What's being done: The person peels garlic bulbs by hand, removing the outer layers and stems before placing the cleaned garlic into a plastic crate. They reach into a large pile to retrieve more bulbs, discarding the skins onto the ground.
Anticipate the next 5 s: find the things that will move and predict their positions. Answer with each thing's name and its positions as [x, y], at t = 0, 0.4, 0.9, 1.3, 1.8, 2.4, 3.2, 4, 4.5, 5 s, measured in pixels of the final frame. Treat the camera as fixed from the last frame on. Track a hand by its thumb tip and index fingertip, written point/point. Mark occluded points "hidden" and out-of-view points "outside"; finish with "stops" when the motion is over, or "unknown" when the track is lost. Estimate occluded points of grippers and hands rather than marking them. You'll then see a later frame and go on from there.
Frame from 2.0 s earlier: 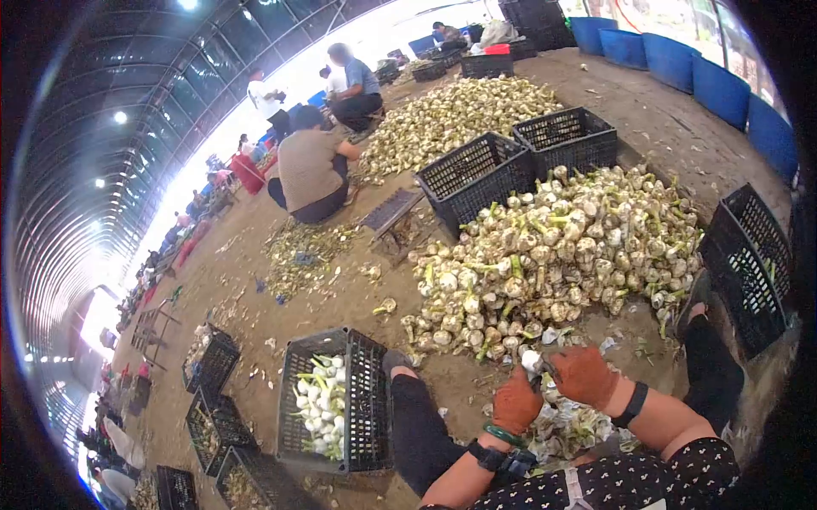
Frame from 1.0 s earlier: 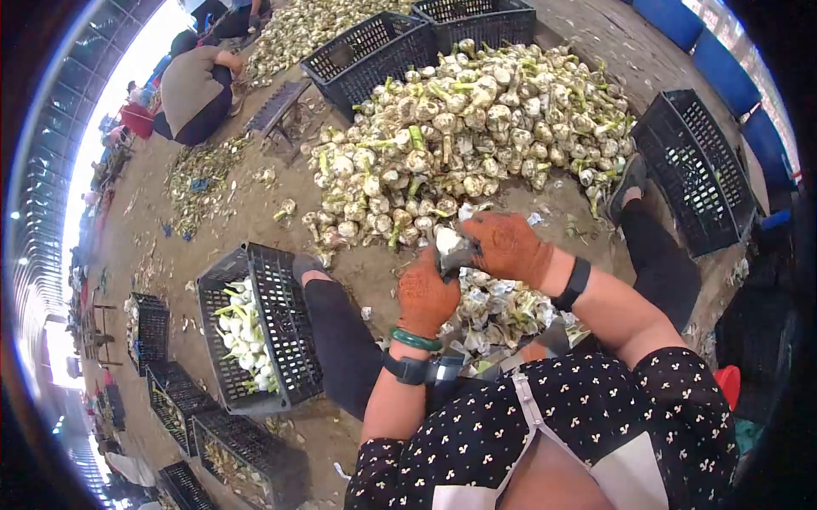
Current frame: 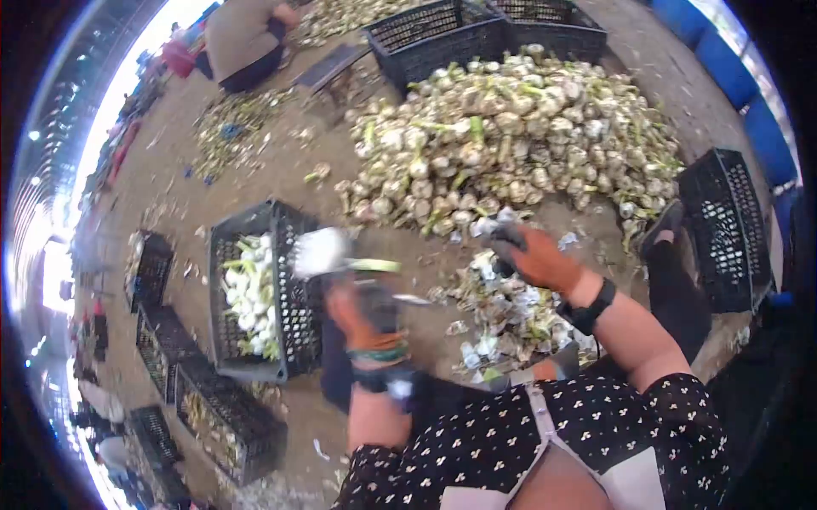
garlic bulb with thick green stem: [475, 150] [470, 149] [495, 156] [587, 241] [580, 243] [550, 268] [548, 261] [548, 220] [563, 259] [560, 240]
small knife: [406, 300] [444, 305] [499, 348] [500, 306] [502, 290] [504, 288] [507, 284] [534, 250] hidden hidden
left hand: [367, 271]/[378, 263] [427, 269]/[432, 266] [513, 320]/[519, 313] [513, 274]/[511, 275] [512, 277]/[513, 270] [514, 274]/[519, 272] [514, 263]/[514, 258] [517, 239]/[514, 228] [470, 238]/[471, 234] [527, 262]/[521, 244]
right hand: [499, 243]/[496, 236] [467, 166]/[490, 151] [497, 164]/[497, 158] [577, 276]/[592, 214] [565, 272]/[582, 220] [551, 295]/[542, 245] [544, 289]/[541, 240] [563, 217]/[534, 212] [561, 235]/[537, 230] [554, 245]/[538, 232]

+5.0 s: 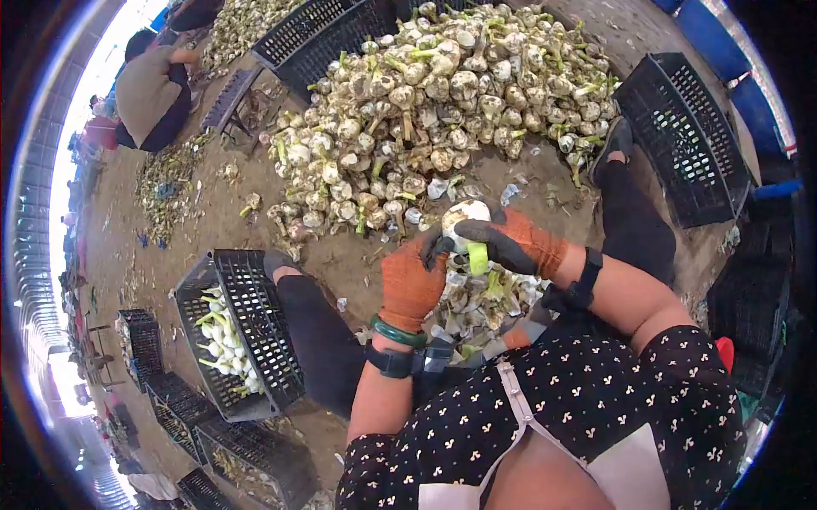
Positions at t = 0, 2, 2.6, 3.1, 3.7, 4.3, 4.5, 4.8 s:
garlic bulb with thick green stem: [466, 224] [489, 223] [728, 110] hidden hidden hidden hidden hidden
garlic bulb with pale green stem: hidden hidden hidden [498, 125] [444, 190] [440, 211] [440, 213] [437, 231]
left hand: [446, 251]/[436, 233] [487, 260]/[486, 244] [493, 342]/[495, 335] [459, 269]/[451, 262] [426, 236]/[424, 218] [431, 243]/[433, 229] [420, 234]/[421, 222] [415, 240]/[412, 232]
right hand: [466, 228]/[448, 215] [488, 246]/[483, 199] [544, 91]/[546, 89] [497, 126]/[494, 113] [451, 206]/[449, 161] [449, 214]/[437, 180] [447, 220]/[445, 177] [438, 198]/[420, 214]

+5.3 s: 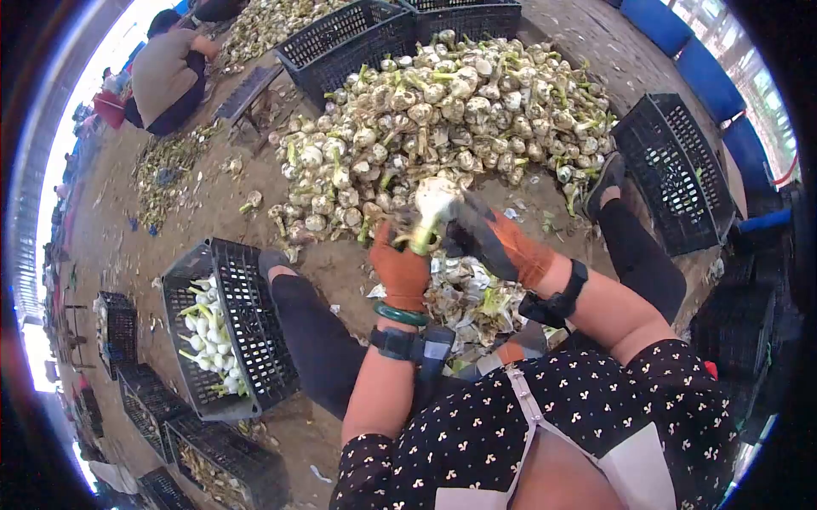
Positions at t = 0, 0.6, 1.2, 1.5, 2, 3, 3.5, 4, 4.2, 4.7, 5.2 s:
garlic bulb with pale green stem: [437, 200] [468, 224] [477, 295] [466, 245] [446, 234] [460, 239] [488, 257] [625, 140] [707, 108] hidden hidden
large garlic bulb with stem: hidden hidden hidden hidden hidden hidden hidden hidden hidden [485, 117] [488, 230]
left hand: [420, 234]/[404, 216] [438, 252]/[429, 236] [444, 257]/[441, 233] [471, 268]/[466, 246] [461, 260]/[460, 251] [465, 261]/[469, 264] [485, 283]/[488, 263] [480, 276]/[481, 268] [470, 292]/[469, 281] [463, 266]/[458, 263] [467, 236]/[474, 241]
right hand: [459, 206]/[440, 209] [480, 215]/[458, 212] [487, 303]/[469, 288] [483, 238]/[471, 221] [487, 232]/[489, 214] [486, 225]/[492, 210] [500, 212]/[504, 192] [643, 143]/[615, 133] [587, 93]/[572, 87] [478, 129]/[497, 109] [495, 262]/[489, 200]

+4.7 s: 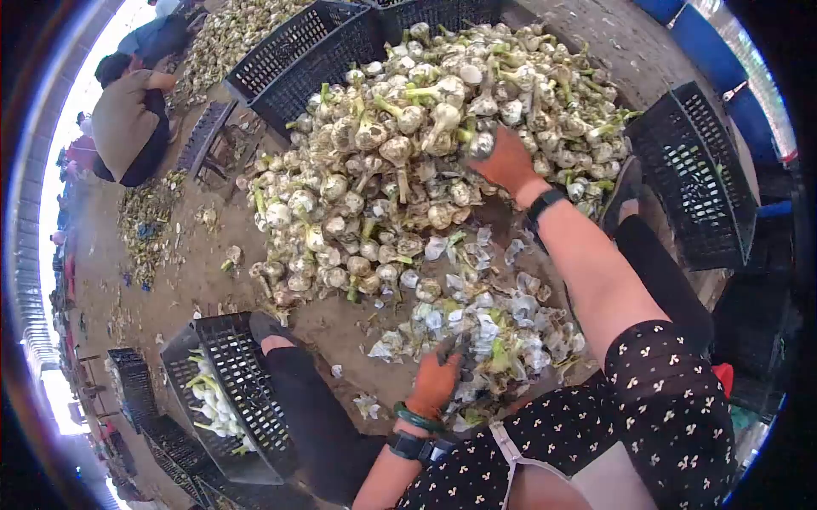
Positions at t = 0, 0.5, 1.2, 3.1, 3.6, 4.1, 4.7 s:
large garlic bulb with stem: [479, 144] [489, 342] [485, 347] [492, 364] [495, 361] [491, 393] [468, 366]
left hand: [463, 352]/[458, 340] [462, 364]/[472, 356] [438, 367]/[444, 347] [414, 379]/[405, 363] [436, 369]/[419, 348] [454, 373]/[443, 353] [483, 395]/[482, 379]
right hand: [470, 164]/[492, 130] [498, 366]/[490, 300] [476, 385]/[485, 318] [465, 367]/[466, 360] [502, 354]/[478, 346] [493, 397]/[480, 378] [534, 284]/[517, 279]

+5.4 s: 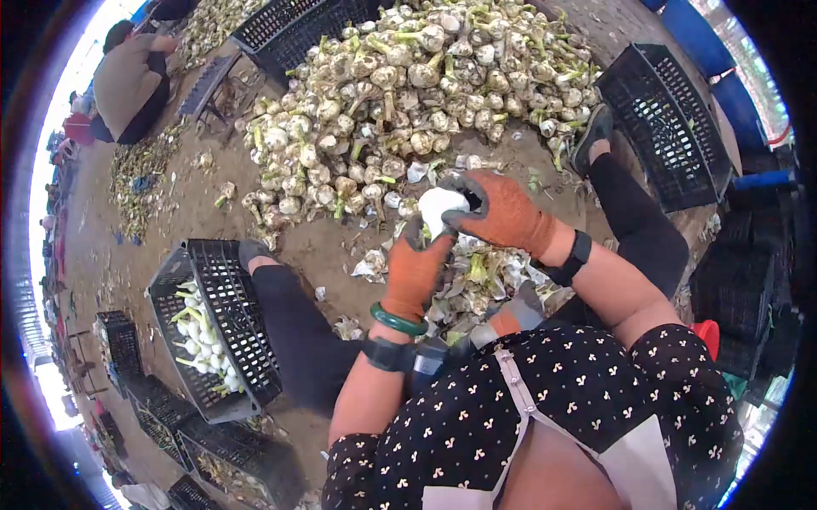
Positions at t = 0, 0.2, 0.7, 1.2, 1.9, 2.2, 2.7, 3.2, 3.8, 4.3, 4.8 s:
large garlic bulb with stem: [442, 209] [436, 214] [408, 197] [400, 198] [410, 199] [408, 201] [408, 210] [422, 239] [484, 211] [486, 233] [487, 254]
left hand: [440, 229]/[423, 219] [445, 234]/[435, 219] [413, 229]/[415, 216] [412, 225]/[404, 209] [421, 227]/[402, 209] [421, 240]/[412, 224] [425, 239]/[432, 242] [448, 260]/[462, 261] [446, 245]/[451, 236] [475, 250]/[469, 212] [463, 252]/[463, 241]
right hand: [455, 215]/[457, 182] [452, 222]/[458, 189] [477, 197]/[486, 177] [473, 174]/[483, 139] [447, 189]/[455, 163] [486, 161]/[493, 136] [460, 219]/[465, 174] [475, 222]/[460, 195] [510, 208]/[503, 174] [500, 230]/[485, 210] [496, 235]/[485, 235]

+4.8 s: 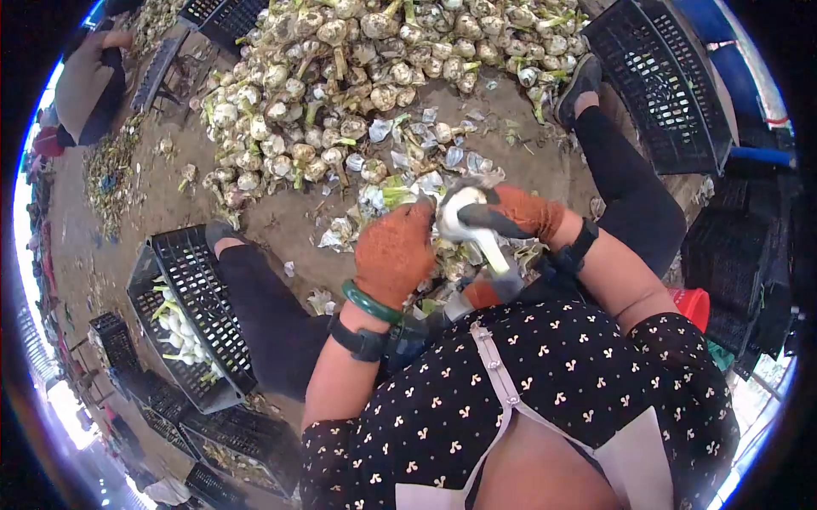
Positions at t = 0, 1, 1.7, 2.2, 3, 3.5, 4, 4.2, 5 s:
large garlic bulb with stem: [462, 214] [443, 188] [432, 196] [426, 211] [642, 69] [703, 121] stops
small garlic bulb with dry stem: [443, 131] [443, 131] [443, 131] [443, 131] [443, 131] [439, 137] [432, 145] [407, 160] [405, 176]
left hand: [422, 230]/[423, 216] [442, 229]/[443, 206] [436, 247]/[436, 208] [444, 246]/[434, 208] [459, 228]/[459, 218] [433, 236]/[435, 238] [424, 173]/[434, 171] [401, 205]/[403, 195] [385, 207]/[383, 201]
right hand: [460, 210]/[449, 207] [457, 213]/[445, 171] [486, 148]/[483, 131] [477, 137]/[465, 123] [648, 53]/[627, 39] [450, 140]/[443, 129] [453, 152]/[441, 130] [415, 181]/[409, 149] [406, 166]/[394, 173]

